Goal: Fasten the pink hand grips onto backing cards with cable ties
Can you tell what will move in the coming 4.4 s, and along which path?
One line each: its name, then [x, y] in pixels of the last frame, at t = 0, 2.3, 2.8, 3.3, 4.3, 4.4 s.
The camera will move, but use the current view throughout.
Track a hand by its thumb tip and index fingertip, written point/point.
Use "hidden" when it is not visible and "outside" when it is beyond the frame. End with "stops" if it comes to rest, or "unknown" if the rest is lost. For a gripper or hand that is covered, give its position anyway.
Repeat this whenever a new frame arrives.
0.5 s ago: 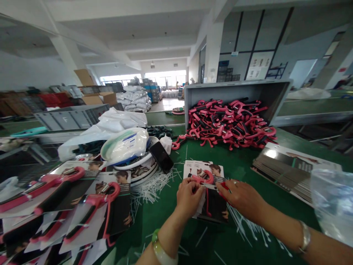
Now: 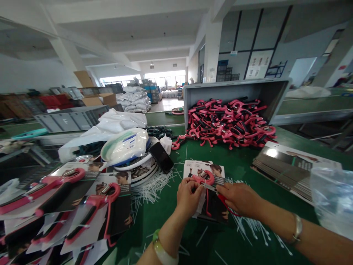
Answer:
red scissors: [222, 197] [260, 176] [268, 180] stops
pink hand grip fastened on a card: [207, 189] hidden hidden [67, 188] stops
printed backing card: hidden [203, 189] [203, 189] [203, 189] [214, 195] [214, 195]
right hand: [227, 197]/[218, 190] [248, 172]/[249, 171] [247, 182]/[247, 185] [245, 175]/[249, 183] [219, 156]/[220, 163] [215, 157]/[216, 164]

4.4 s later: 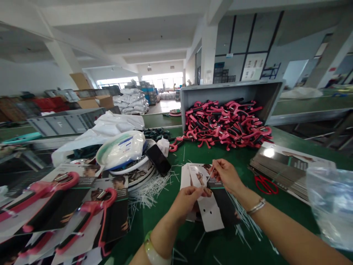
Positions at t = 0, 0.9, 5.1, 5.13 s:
printed backing card: [212, 198] [203, 191] [199, 186] [199, 186]
white cable tie: [210, 175] [222, 187] hidden hidden
left hand: [207, 188]/[206, 198] [201, 187]/[194, 178] [189, 191]/[189, 180] [189, 191]/[189, 180]
right hand: [212, 159]/[214, 166] [214, 187]/[211, 186] [213, 180]/[202, 169] [215, 178]/[206, 165]

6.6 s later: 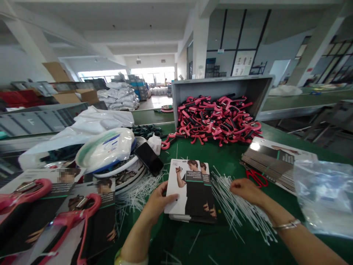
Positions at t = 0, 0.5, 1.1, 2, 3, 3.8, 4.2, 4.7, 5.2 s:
printed backing card: [189, 188] [190, 189] [187, 188] [190, 185] [190, 181] [189, 184] [185, 176] [196, 170] [189, 173]
white cable tie: hidden hidden hidden [189, 165] [185, 161] [181, 162] [184, 155] hidden hidden
white cable tie: hidden [196, 198] [188, 191] [205, 178] [208, 184] [206, 183] hidden hidden hidden
left hand: [179, 195]/[176, 182] [179, 186]/[180, 185] [174, 184]/[174, 190] [182, 191]/[175, 195] [191, 190]/[184, 195] [194, 198]/[194, 201] [184, 188]/[183, 188] [198, 173]/[201, 172] [197, 179]/[196, 186]
right hand: [232, 188]/[233, 194] [210, 214]/[212, 223] [195, 194]/[192, 196] [192, 186]/[195, 189] [201, 186]/[203, 189] [214, 196]/[210, 174] [204, 196]/[199, 186] [208, 185]/[205, 181] [207, 184]/[203, 177]

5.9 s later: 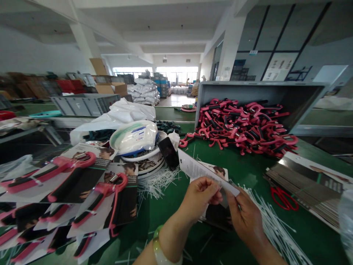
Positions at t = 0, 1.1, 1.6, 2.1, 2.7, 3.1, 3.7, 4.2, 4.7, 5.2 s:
printed backing card: [208, 173] [210, 193] [212, 188] [213, 188] [212, 189] [210, 189] [215, 191] stops
white cable tie: hidden [209, 166] [209, 164] [210, 164] hidden hidden hidden hidden [211, 176] [216, 172]
pink and black hand grip: hidden hidden hidden [258, 145] [212, 169] [209, 181] [214, 183] [214, 180] [210, 184] [210, 185]
left hand: [222, 183]/[218, 190] [191, 187]/[193, 190] [208, 212]/[198, 183] [207, 210]/[200, 185] [207, 211]/[200, 185] [207, 214]/[190, 177] [217, 183]/[214, 177] [213, 199]/[216, 198] [207, 169]/[207, 163] [215, 171]/[215, 172]
right hand: [229, 195]/[222, 187] [243, 169]/[244, 165] [229, 142]/[232, 140] [255, 131]/[251, 139] [230, 167]/[230, 178] [220, 184]/[236, 208] [224, 191]/[219, 187] [231, 199]/[225, 182] [220, 191]/[213, 185] [217, 180]/[214, 181]

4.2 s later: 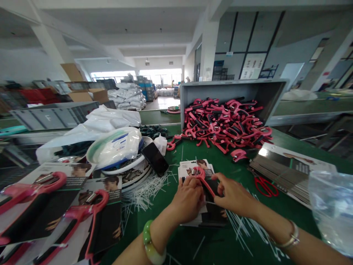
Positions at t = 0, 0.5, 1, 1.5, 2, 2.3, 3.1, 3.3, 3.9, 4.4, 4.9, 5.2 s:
white cable tie: hidden [197, 177] [202, 172] [197, 178] [198, 177] [197, 177] [200, 174] [200, 177] [200, 184] [199, 182] [200, 182] [199, 188]
pink and black hand grip: [201, 181] [197, 186] [198, 186] [198, 186] [198, 186] [198, 186] [199, 187] [200, 187] [197, 180] [197, 183] [200, 183] [195, 188]
left hand: [201, 200]/[203, 199] [193, 171]/[193, 165] [201, 171]/[202, 172] [200, 177]/[203, 177] [199, 178]/[202, 179] [199, 178]/[202, 179] [198, 176]/[200, 177] [198, 174]/[200, 177] [195, 183]/[196, 175] [199, 181]/[197, 175] [197, 177]/[199, 176] [185, 169]/[188, 167]
right hand: [218, 198]/[211, 181] [207, 191]/[200, 186] [203, 180]/[201, 182] [199, 181]/[202, 177] [200, 180]/[204, 176] [199, 180]/[204, 177] [201, 180]/[199, 182] [198, 180]/[195, 177] [203, 186]/[198, 190] [204, 184]/[201, 187] [205, 183]/[204, 188] [204, 197]/[203, 201]

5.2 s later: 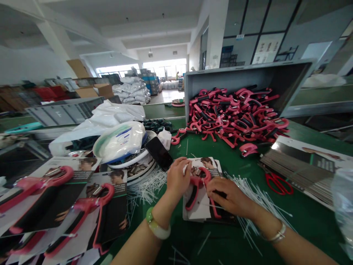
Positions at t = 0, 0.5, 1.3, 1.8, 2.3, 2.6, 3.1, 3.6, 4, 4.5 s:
printed backing card: [205, 188] [202, 189] [199, 187] [199, 186] [198, 186] [199, 186] [199, 186] [206, 186] [216, 197] [216, 198]
white cable tie: [213, 206] [204, 205] [190, 192] [191, 193] [190, 191] [191, 190] [192, 192] [199, 193] [204, 195] [203, 192]
pink and black hand grip: [201, 184] [199, 185] [196, 183] [197, 182] [196, 182] [196, 181] [197, 180] [205, 184] [211, 192] [211, 191]
left hand: [190, 164]/[193, 162] [189, 196]/[187, 199] [188, 192]/[188, 193] [187, 193]/[191, 194] [189, 194]/[192, 194] [190, 195]/[192, 196] [190, 198]/[191, 195] [196, 198]/[200, 193] [194, 199]/[200, 196] [199, 194]/[199, 192]
right hand: [210, 194]/[209, 198] [215, 214]/[209, 217] [194, 192]/[192, 187] [195, 192]/[194, 191] [192, 193]/[189, 191] [195, 195]/[192, 198] [197, 185]/[196, 188] [204, 199]/[202, 204] [208, 196]/[207, 202] [208, 201]/[206, 206]

